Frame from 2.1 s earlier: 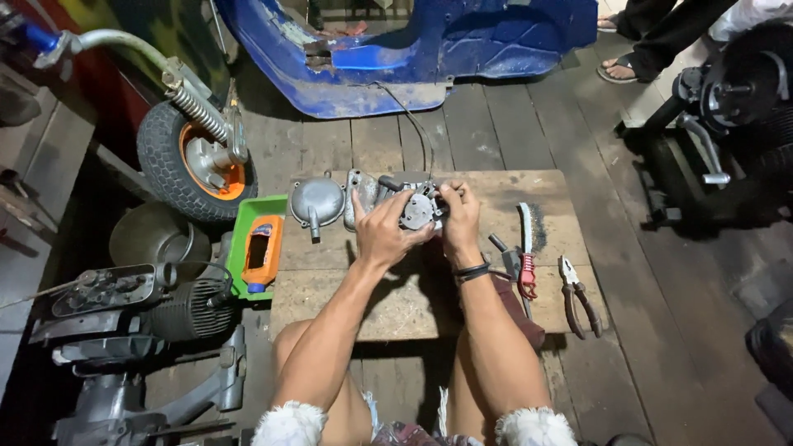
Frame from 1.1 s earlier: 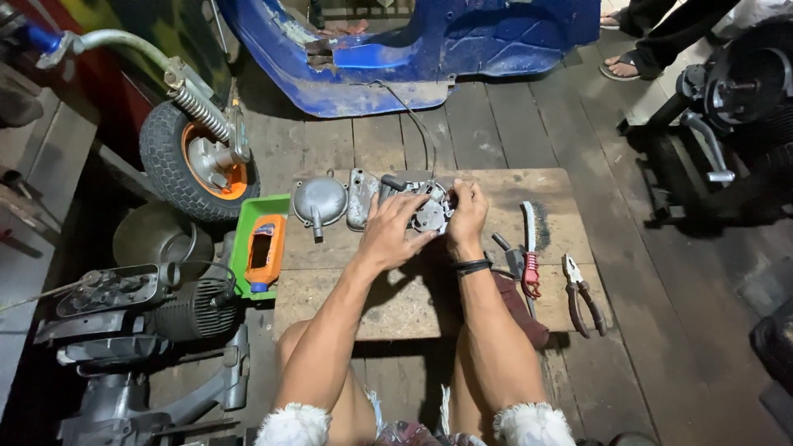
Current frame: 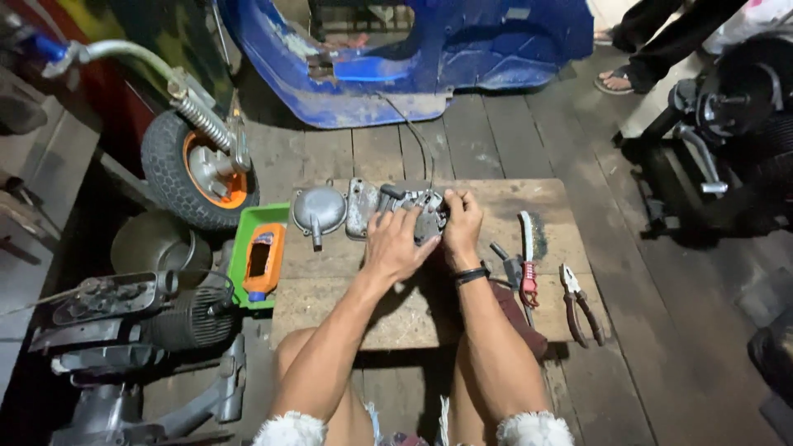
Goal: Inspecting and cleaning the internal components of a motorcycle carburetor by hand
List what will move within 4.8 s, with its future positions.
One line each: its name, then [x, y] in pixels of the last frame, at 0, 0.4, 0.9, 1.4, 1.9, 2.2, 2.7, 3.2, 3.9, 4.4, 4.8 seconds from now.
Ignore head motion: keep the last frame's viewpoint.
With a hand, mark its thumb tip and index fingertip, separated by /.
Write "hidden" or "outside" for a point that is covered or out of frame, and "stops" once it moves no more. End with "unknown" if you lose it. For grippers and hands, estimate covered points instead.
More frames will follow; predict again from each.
left hand: [439, 240]/[418, 210] [443, 239]/[412, 219] [438, 235]/[411, 214] [439, 234]/[412, 213] [442, 246]/[418, 214] [444, 256]/[434, 217] [440, 254]/[436, 214] [440, 248]/[436, 209] [446, 241]/[426, 203] [435, 249]/[439, 206] [439, 237]/[421, 205]
right hand: [449, 191]/[447, 201] [445, 192]/[442, 201] [448, 193]/[445, 201] [450, 195]/[446, 204] [448, 196]/[442, 206] [454, 195]/[448, 206] [459, 190]/[453, 206] [465, 187]/[458, 203] [463, 185]/[456, 203] [470, 185]/[462, 202] [464, 184]/[459, 200]

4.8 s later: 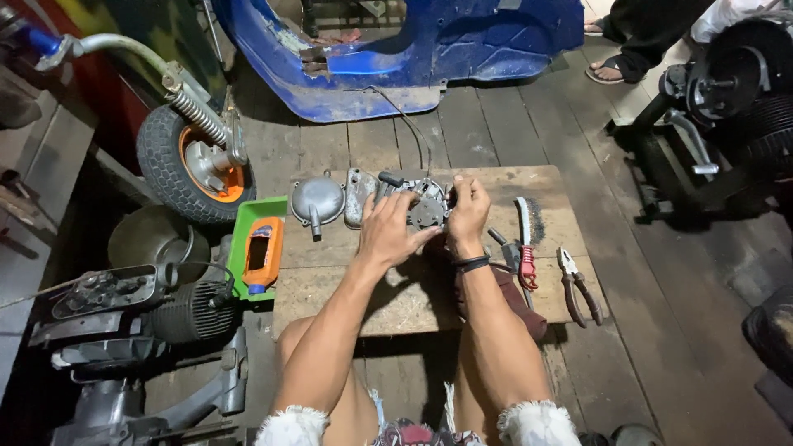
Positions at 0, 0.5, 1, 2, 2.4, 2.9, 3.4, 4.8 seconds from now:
left hand: [436, 229]/[417, 197] [437, 228]/[415, 202] [436, 235]/[429, 196] [429, 239]/[431, 197] [434, 233]/[422, 198] [424, 242]/[430, 202] [426, 248]/[423, 207] [436, 231]/[416, 198]
right hand: [459, 175]/[455, 191] [452, 177]/[447, 194] [455, 177]/[450, 193] [454, 179]/[450, 197] [456, 178]/[451, 196] [450, 180]/[449, 198] [437, 186]/[434, 196] [448, 180]/[446, 197]

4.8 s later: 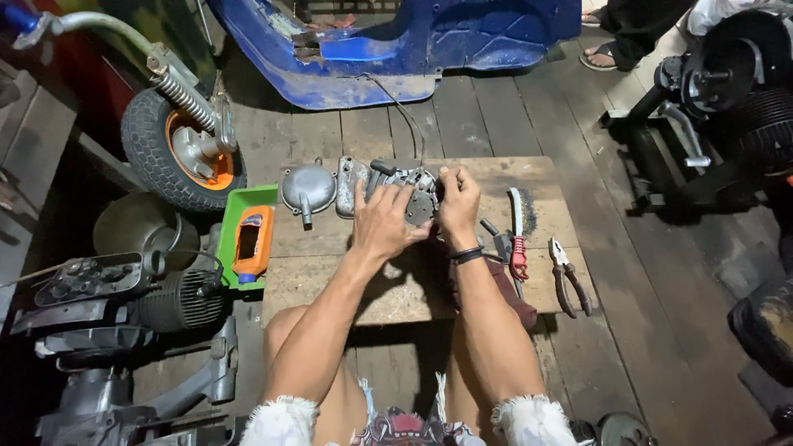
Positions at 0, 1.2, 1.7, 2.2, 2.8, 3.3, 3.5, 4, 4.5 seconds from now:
left hand: [431, 222]/[412, 188] [436, 215]/[416, 182] [433, 210]/[409, 181] [436, 222]/[423, 176] [428, 230]/[424, 190] [434, 221]/[417, 188] [432, 211]/[412, 181] [432, 226]/[427, 179] [421, 228]/[429, 185]
right hand: [444, 171]/[442, 187] [462, 166]/[457, 183] [458, 168]/[451, 182] [461, 166]/[456, 181] [460, 168]/[455, 182] [459, 169]/[456, 182] [459, 169]/[455, 180] [464, 168]/[459, 180] [470, 167]/[466, 179]

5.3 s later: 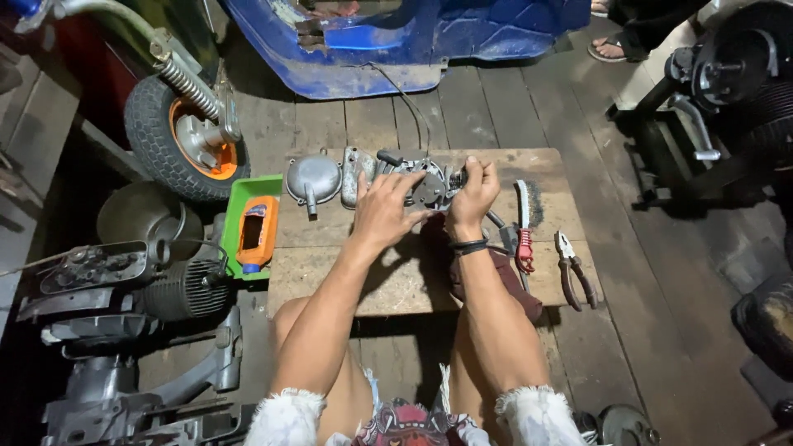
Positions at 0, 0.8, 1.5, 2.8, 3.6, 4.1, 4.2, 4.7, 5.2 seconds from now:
small metal carburetor with round plate: [435, 188] [433, 192] [434, 196] [416, 195] [417, 197] [421, 199] [420, 199] [418, 200] [426, 201]
left hand: [427, 216]/[422, 175] [423, 217]/[416, 183] [435, 222]/[428, 181] [422, 212]/[403, 184] [426, 214]/[407, 185] [428, 217]/[412, 185] [427, 219]/[415, 184] [423, 224]/[421, 178] [420, 227]/[424, 184]
right hand: [475, 156]/[470, 171] [456, 163]/[454, 176] [457, 162]/[454, 174] [424, 169]/[421, 179] [428, 169]/[425, 175] [433, 168]/[434, 179] [432, 167]/[432, 178] [436, 165]/[438, 177] [449, 160]/[444, 172]

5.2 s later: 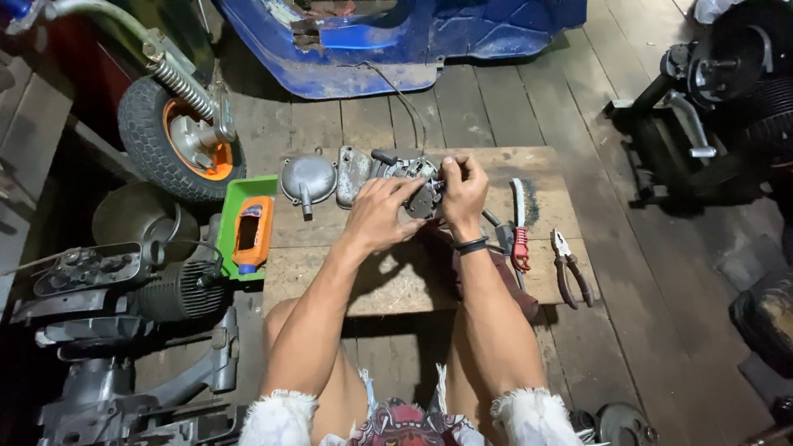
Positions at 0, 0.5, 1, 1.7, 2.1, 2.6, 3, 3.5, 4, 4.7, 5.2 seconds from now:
small metal carburetor with round plate: [425, 199] [427, 195] [427, 191] [423, 191] [426, 200] [420, 196] [426, 197] [444, 190] [411, 175] [414, 211] [416, 255]
left hand: [419, 226]/[423, 183] [432, 218]/[418, 178] [434, 208]/[414, 176] [433, 207]/[410, 176] [421, 224]/[426, 181] [429, 216]/[405, 184] [423, 225]/[426, 181] [448, 215]/[448, 162] [422, 191]/[407, 151] [415, 220]/[402, 191] [416, 275]/[407, 234]
right hand: [448, 158]/[443, 170] [457, 155]/[448, 170] [460, 156]/[449, 174] [453, 158]/[446, 174] [453, 158]/[446, 173] [444, 163]/[439, 177] [442, 162]/[441, 174] [472, 144]/[465, 164] [419, 143]/[421, 153] [422, 242]/[419, 193] [428, 280]/[429, 242]

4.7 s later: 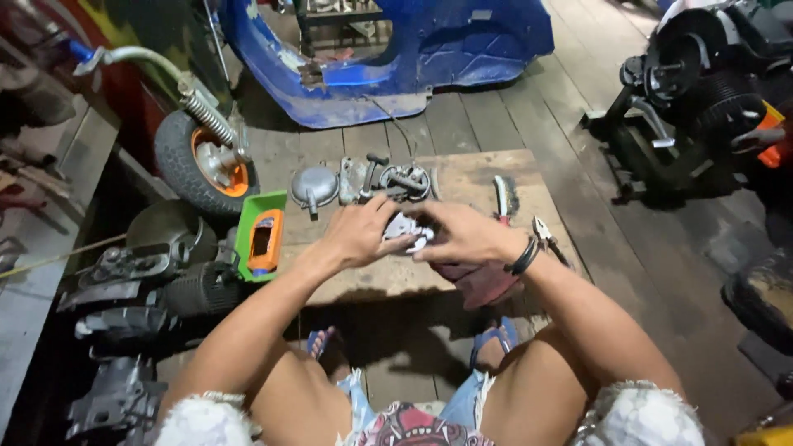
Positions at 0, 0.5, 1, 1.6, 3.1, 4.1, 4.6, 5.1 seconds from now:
small metal carburetor with round plate: [408, 232] [412, 275] [414, 282] [406, 271] [413, 256] [422, 265] [425, 276] [430, 258]
left hand: [409, 240]/[396, 213] [412, 294]/[402, 255] [419, 306]/[413, 257] [417, 291]/[401, 248] [400, 269]/[393, 227] [396, 268]/[414, 242] [406, 264]/[426, 252] [432, 280]/[422, 232]
right hand: [414, 261]/[411, 214] [423, 299]/[424, 262] [424, 297]/[446, 275] [419, 281]/[424, 257] [423, 268]/[440, 251] [437, 256]/[433, 249] [442, 259]/[433, 254] [451, 247]/[443, 242]

